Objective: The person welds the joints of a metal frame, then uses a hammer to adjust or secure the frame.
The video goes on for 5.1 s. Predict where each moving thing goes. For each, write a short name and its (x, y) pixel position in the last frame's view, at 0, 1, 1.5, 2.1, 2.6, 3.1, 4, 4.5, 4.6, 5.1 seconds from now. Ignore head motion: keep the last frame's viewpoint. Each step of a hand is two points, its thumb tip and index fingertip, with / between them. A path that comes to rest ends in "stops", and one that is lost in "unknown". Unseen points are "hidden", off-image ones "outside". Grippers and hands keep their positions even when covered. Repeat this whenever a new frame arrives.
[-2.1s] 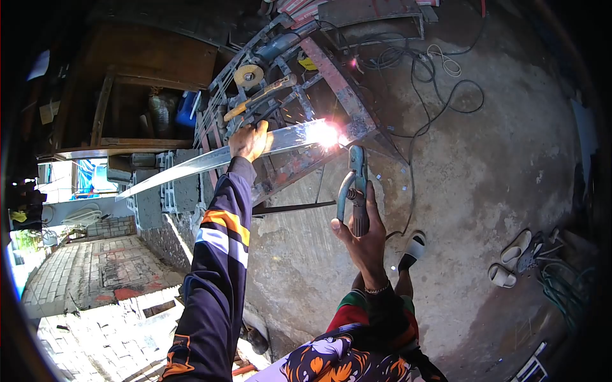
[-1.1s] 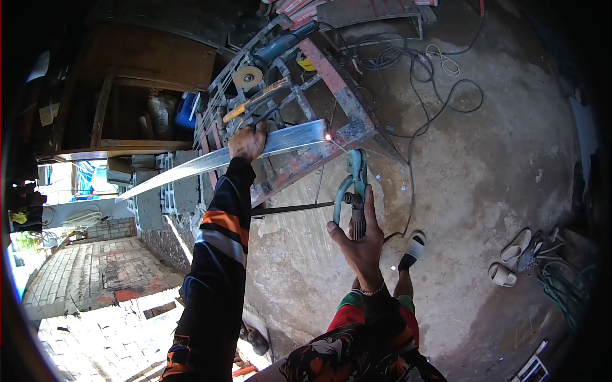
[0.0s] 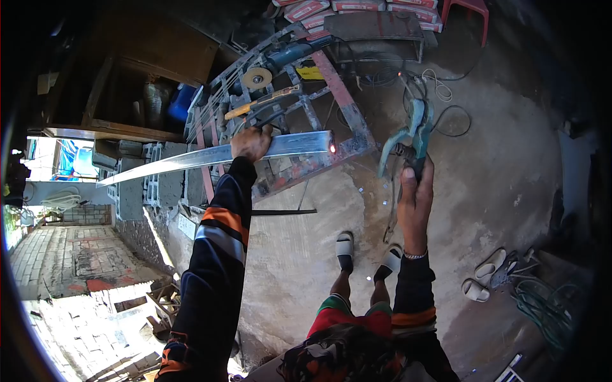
long silver rectangular metal tube: (216, 155) (189, 160) (178, 164) (195, 158) (199, 157) (191, 159) (196, 169) stops
teal welding electrode holder: (415, 141) (350, 104) stops
hammer with wooden handle: (260, 102) (260, 102) (261, 107) (366, 202) (353, 213) (358, 211) (347, 229) (350, 216) (355, 220) (357, 228)
left hand: (268, 125)/(258, 138) (268, 126)/(263, 143) (278, 132)/(272, 131) (272, 131)/(269, 141) (270, 129)/(265, 137) (267, 123)/(262, 135) (270, 143)/(265, 150) stops
right hand: (409, 170)/(417, 151) (364, 102)/(367, 99) (239, 116)/(240, 112) (369, 166)/(356, 175) (363, 173)/(352, 186) (361, 172)/(351, 187) (362, 191)/(347, 204) (369, 174)/(354, 189) (360, 173)/(350, 192) (365, 185)/(355, 201)

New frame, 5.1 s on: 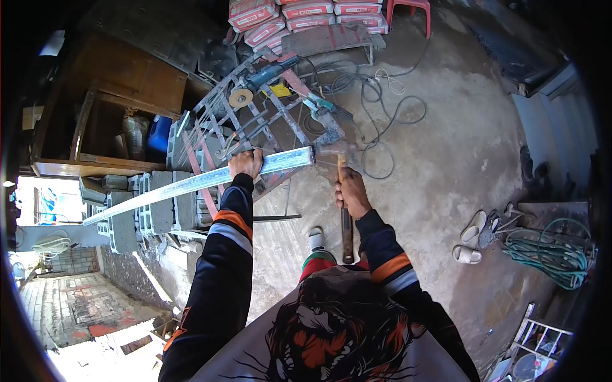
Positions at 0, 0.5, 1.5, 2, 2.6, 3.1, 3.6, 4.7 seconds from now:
long silver rectangular metal tube: (197, 182) (198, 183) (162, 198) (180, 188) (193, 187) (196, 185) (197, 185) (163, 195)
hammer with wooden handle: (344, 201) (331, 214) (407, 220) (385, 219) (336, 216) (338, 207) (341, 204) (382, 194)
left hand: (258, 150)/(252, 159) (257, 151)/(253, 160) (259, 174)/(260, 155) (262, 175)/(257, 162) (275, 171)/(258, 163) (259, 150)/(251, 159) (255, 155)/(246, 163) (180, 159)/(171, 186)
right hand: (343, 164)/(338, 178) (338, 179)/(332, 192) (408, 202)/(406, 214) (398, 195)/(388, 203) (349, 185)/(338, 192) (345, 175)/(337, 188) (343, 173)/(338, 187) (383, 159)/(377, 173)

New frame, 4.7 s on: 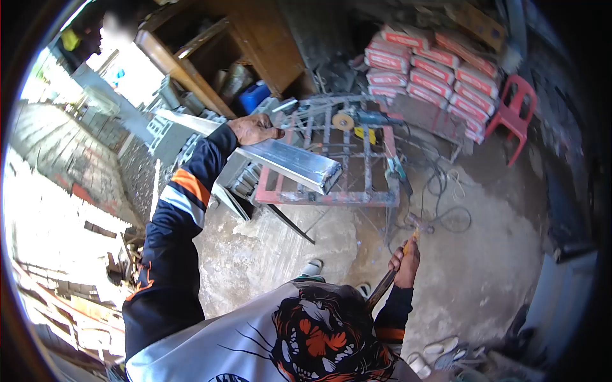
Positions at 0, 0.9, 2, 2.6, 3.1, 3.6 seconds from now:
long silver rectangular metal tube: (253, 146) (179, 109) (206, 142) (220, 144) (229, 149) (240, 150)
hammer with wooden handle: (398, 263) (405, 260) (409, 279) (335, 244) (403, 265) (331, 167)
left hand: (286, 133)/(263, 145) (198, 90)/(195, 92) (241, 127)/(225, 137) (258, 133)/(249, 139) (287, 156)/(278, 160) (318, 172)/(310, 173)
right hand: (416, 238)/(404, 245) (422, 235)/(413, 242) (424, 258)/(413, 263) (336, 229)/(333, 223) (402, 249)/(399, 258) (325, 159)/(333, 163)

